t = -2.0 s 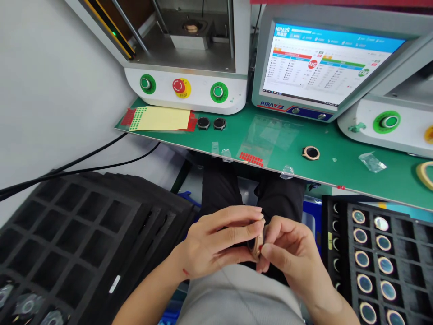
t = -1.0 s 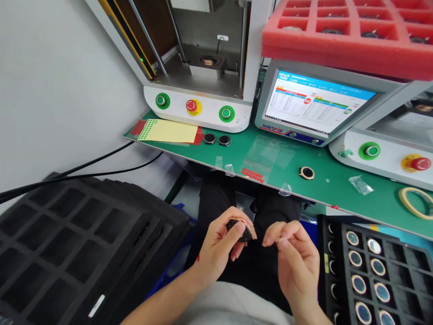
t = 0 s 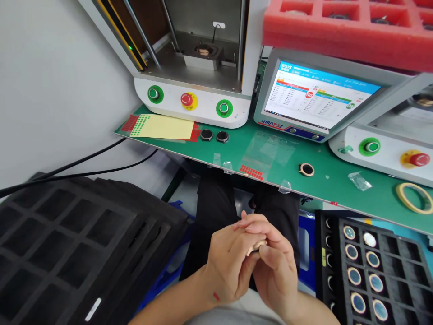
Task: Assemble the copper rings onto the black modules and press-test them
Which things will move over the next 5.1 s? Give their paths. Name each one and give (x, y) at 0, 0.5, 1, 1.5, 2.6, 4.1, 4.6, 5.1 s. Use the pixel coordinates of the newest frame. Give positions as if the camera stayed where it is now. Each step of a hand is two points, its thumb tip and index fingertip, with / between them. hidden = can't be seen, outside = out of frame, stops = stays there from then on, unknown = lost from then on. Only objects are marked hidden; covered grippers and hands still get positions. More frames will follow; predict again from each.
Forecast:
copper-ringed watch module: (256, 248) (255, 241) (263, 263) (268, 268) (306, 169) (276, 150) stops
copper-ringed watch module: (306, 169) (306, 169) (306, 169) (306, 169) (341, 186) (307, 161) stops
copper-ringed watch module: (204, 51) (204, 51) (204, 51) (204, 51) (204, 51) hidden hidden (231, 124)
left hand: (255, 252)/(274, 238) (257, 237)/(271, 246) (260, 233)/(273, 273) (265, 236)/(278, 273) (309, 173)/(309, 166) (211, 38)/(196, 47) unknown
right hand: (257, 247)/(250, 235) (266, 244)/(255, 219) (252, 287)/(280, 250) (264, 297)/(285, 258) (332, 187)/(338, 180) unknown

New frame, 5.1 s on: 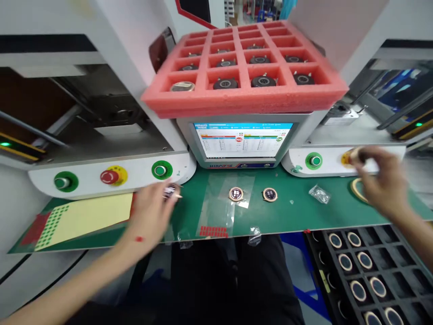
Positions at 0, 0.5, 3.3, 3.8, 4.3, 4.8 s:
copper-ringed watch module: (270, 194) (270, 194) hidden (338, 109) stops
copper-ringed watch module: (172, 191) hidden (208, 207) (208, 207) (209, 209) (208, 243)
left hand: (170, 191)/(171, 180) (224, 210)/(226, 195) unknown

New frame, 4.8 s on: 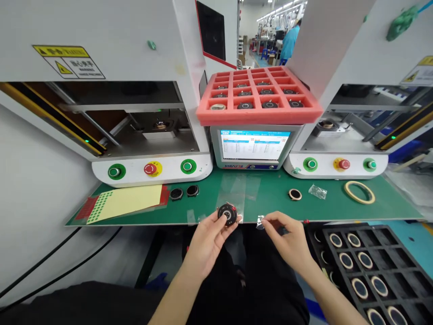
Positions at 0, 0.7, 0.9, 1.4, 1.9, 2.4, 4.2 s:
copper-ringed watch module: (227, 214) (254, 299) (260, 316) (258, 310) (261, 299) (243, 262) hidden
left hand: (227, 212)/(234, 209) (250, 311)/(263, 298) outside/(271, 312) (256, 319)/(270, 305) (259, 310)/(271, 290) (238, 265)/(246, 249) (280, 79)/(280, 79)
right hand: (263, 218)/(263, 225) (268, 306)/(273, 313) outside (276, 317)/outside (277, 299)/(281, 292) (276, 285)/(273, 293) (258, 244)/(265, 257)

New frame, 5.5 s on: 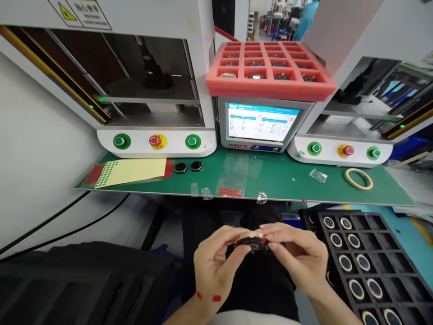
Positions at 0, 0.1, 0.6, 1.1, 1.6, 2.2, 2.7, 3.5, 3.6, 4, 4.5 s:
copper-ringed watch module: (252, 242) (250, 249) (255, 262) (255, 260) (252, 260) (236, 232) (230, 202) (237, 217) (237, 219) (252, 220) (250, 219)
clear protective film piece: (262, 198) (262, 198) (262, 198) (262, 198) (262, 198) (262, 198) (262, 198) (263, 195) (265, 196) (257, 216) (252, 215)
left hand: (249, 243)/(251, 236) (248, 254)/(251, 243) (249, 259)/(256, 252) (252, 255)/(256, 248) (250, 253)/(254, 245) (232, 233)/(235, 226) (224, 207)/(224, 199) (242, 208)/(244, 212) (242, 209)/(245, 212) (258, 219)/(258, 211) (247, 219)/(256, 211)
right hand: (265, 250)/(266, 237) (266, 252)/(267, 246) (266, 258)/(265, 257) (269, 255)/(266, 252) (268, 255)/(269, 241) (270, 243)/(265, 245) (215, 279)/(221, 280) (264, 200)/(259, 199) (268, 201)/(263, 200) (265, 240)/(257, 232) (254, 236)/(248, 227)

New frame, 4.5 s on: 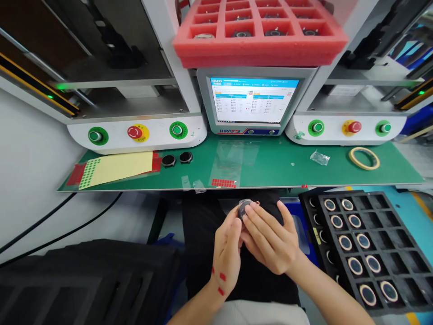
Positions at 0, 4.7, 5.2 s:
left hand: (239, 215)/(249, 203) outside unknown
right hand: (247, 232)/(240, 223) (253, 219)/(251, 215) (247, 216)/(247, 216)

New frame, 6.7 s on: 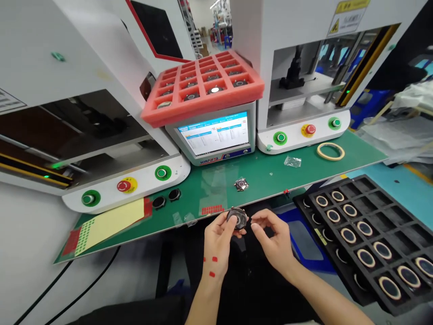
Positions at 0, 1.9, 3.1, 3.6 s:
film-covered watch module: (237, 218) (225, 248) stops
left hand: (237, 213)/(241, 213) (228, 258)/(222, 233) (225, 251)/(215, 233) (229, 255)/(216, 237)
right hand: (253, 221)/(252, 222) (233, 263)/(235, 265) (251, 260)/(246, 260) (238, 254)/(233, 261)

